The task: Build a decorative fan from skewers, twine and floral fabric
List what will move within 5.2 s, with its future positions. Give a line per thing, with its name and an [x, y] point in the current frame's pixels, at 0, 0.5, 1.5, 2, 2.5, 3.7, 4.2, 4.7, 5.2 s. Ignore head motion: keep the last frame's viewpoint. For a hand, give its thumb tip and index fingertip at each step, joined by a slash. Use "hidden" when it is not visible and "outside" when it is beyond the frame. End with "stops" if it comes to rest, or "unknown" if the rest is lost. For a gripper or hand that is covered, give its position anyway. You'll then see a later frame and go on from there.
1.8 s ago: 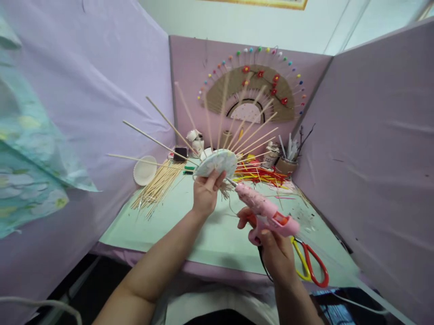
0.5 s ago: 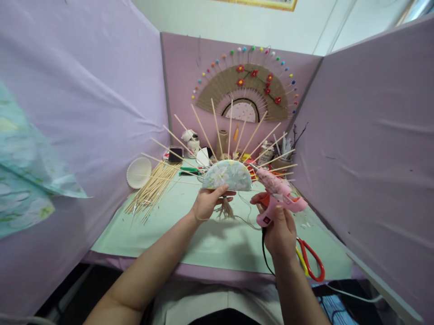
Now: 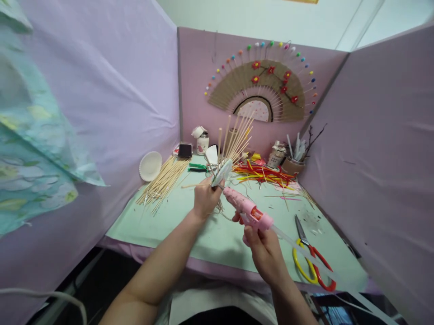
skewer fan with floral fabric center: [222, 172] [213, 160] [229, 173] [228, 173] hidden hidden [230, 176] stops
pink hot glue gun: [248, 209] [262, 205] [248, 215] [247, 214] [247, 212] [249, 213] [252, 211] [254, 211] [256, 208]
left hand: [224, 182]/[223, 185] [212, 162]/[214, 165] [231, 185]/[230, 186] [231, 183]/[230, 180] unknown
right hand: [245, 224]/[235, 216] [256, 219]/[245, 213] [245, 228]/[236, 221] [244, 228]/[238, 223] [246, 225]/[239, 221] [246, 226]/[242, 225] [248, 225]/[244, 223] [250, 224]/[245, 223] [253, 221]/[247, 222]

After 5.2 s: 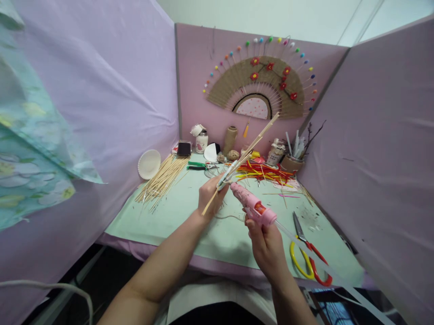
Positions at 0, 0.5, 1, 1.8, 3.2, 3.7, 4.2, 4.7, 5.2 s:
skewer fan with floral fabric center: [228, 174] [228, 174] [228, 174] [227, 175] [227, 173] [228, 172] [216, 164] stops
pink hot glue gun: [253, 205] [255, 200] [255, 200] [259, 197] [261, 194] [270, 190] [316, 212] [299, 206] [299, 211]
length of jute twine: [231, 217] [231, 217] [232, 216] [233, 217] [234, 216] [240, 217] [246, 215] [245, 216] [217, 215]
left hand: [228, 182]/[229, 179] [228, 182]/[229, 180] [228, 182]/[229, 179] [228, 182]/[229, 178] [228, 182]/[229, 177] [226, 180]/[225, 180] [220, 172]/[218, 173] [219, 173]/[218, 175] [219, 175]/[217, 178]
right hand: [249, 217]/[244, 219] [250, 214]/[246, 210] [251, 212]/[245, 209] [254, 209]/[246, 204] [255, 205]/[247, 205] [262, 201]/[257, 204] [313, 209]/[313, 210] [297, 206]/[304, 208] [223, 205]/[226, 198]

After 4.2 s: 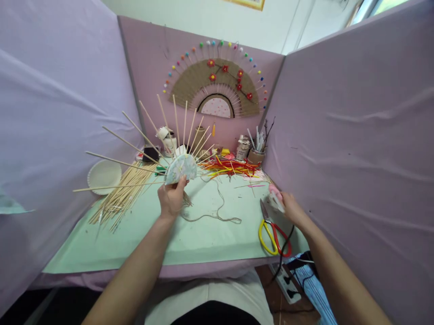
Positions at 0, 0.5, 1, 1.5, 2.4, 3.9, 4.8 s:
pink hot glue gun: [275, 198] [263, 194] [263, 199] stops
length of jute twine: [216, 214] [215, 215] [187, 220] [183, 219] [205, 214] [206, 206] [200, 216]
left hand: [185, 176]/[185, 176] [185, 177]/[186, 178] [185, 179]/[185, 182] [184, 180]/[185, 181] [186, 180]/[187, 180] [183, 177]/[186, 182] [182, 182]/[184, 191]
right hand: [273, 195]/[274, 196] [262, 195]/[268, 195] [188, 209]/[192, 201] [181, 191]/[183, 195] [187, 165]/[187, 170] [185, 157]/[186, 161] [173, 177]/[161, 172]

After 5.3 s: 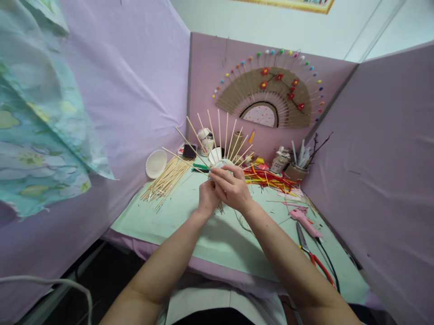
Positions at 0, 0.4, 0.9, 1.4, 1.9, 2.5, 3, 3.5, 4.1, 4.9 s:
skewer fan with floral fabric center: [222, 169] [224, 169] [224, 172] [229, 174] [228, 178] [219, 175] [220, 183] [231, 196] stops
pink hot glue gun: [303, 219] [303, 219] [303, 219] [303, 219] [303, 219] [301, 216] [311, 211] [304, 211] [284, 216] [280, 218]
length of jute twine: [241, 222] [242, 222] [237, 207] [240, 205] [240, 206] [255, 214] [254, 215] [257, 221] stops
right hand: [217, 181]/[207, 174] [214, 186]/[205, 178] [239, 187]/[242, 177] [239, 194]/[245, 187] [241, 196]/[244, 188] [307, 218]/[313, 217] [313, 213]/[313, 212] [312, 227]/[317, 211] [287, 231]/[295, 214] [286, 233]/[290, 218]

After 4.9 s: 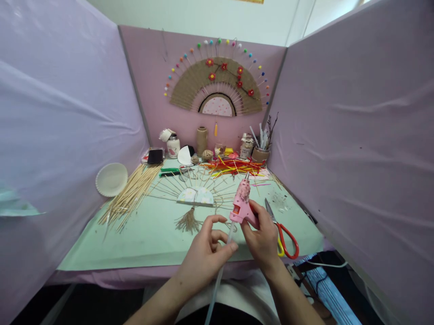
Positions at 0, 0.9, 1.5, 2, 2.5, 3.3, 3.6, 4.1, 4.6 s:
skewer fan with floral fabric center: [196, 194] [196, 194] [196, 194] [196, 194] [196, 194] [197, 195] [196, 197] [193, 172] [200, 182]
pink hot glue gun: [242, 203] [237, 208] [238, 209] [238, 207] [230, 178] [210, 175] [228, 176] [263, 181] [236, 197]
length of jute twine: [218, 209] [218, 209] [218, 209] [218, 209] [218, 209] [218, 209] [216, 219] [210, 220] [213, 224]
left hand: [238, 242]/[227, 222] [231, 237]/[230, 217] [234, 238]/[226, 243] [236, 229]/[228, 238] [178, 206]/[174, 201] [193, 194]/[194, 195] [194, 203]/[196, 200] [193, 181]/[190, 177] [203, 190]/[200, 187]
right hand: [246, 216]/[246, 201] [242, 221]/[241, 206] [243, 221]/[242, 206] [239, 220]/[240, 206] [224, 185]/[226, 187] [205, 181]/[208, 182] [221, 185]/[223, 186] [254, 191]/[248, 187] [228, 206]/[224, 203]

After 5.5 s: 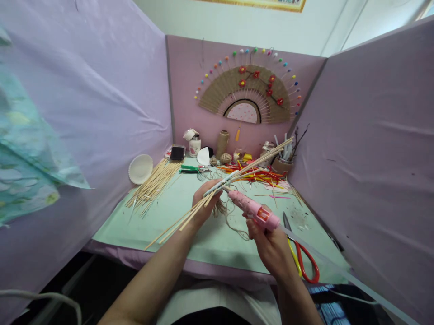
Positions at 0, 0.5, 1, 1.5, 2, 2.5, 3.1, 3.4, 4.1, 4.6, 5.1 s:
pink hot glue gun: [254, 210] [259, 211] [256, 210] [257, 210] [257, 209] [259, 208] [263, 204] [264, 203] [267, 201] [268, 199] [269, 197]
right hand: [247, 217]/[246, 217] [252, 218]/[251, 219] [250, 216]/[250, 218] [251, 217]/[252, 221] [251, 216]/[254, 222] [253, 214]/[254, 220] [257, 210]/[258, 219] [258, 210]/[259, 220] [261, 207]/[263, 220] [262, 204]/[263, 219] [263, 202]/[265, 218]

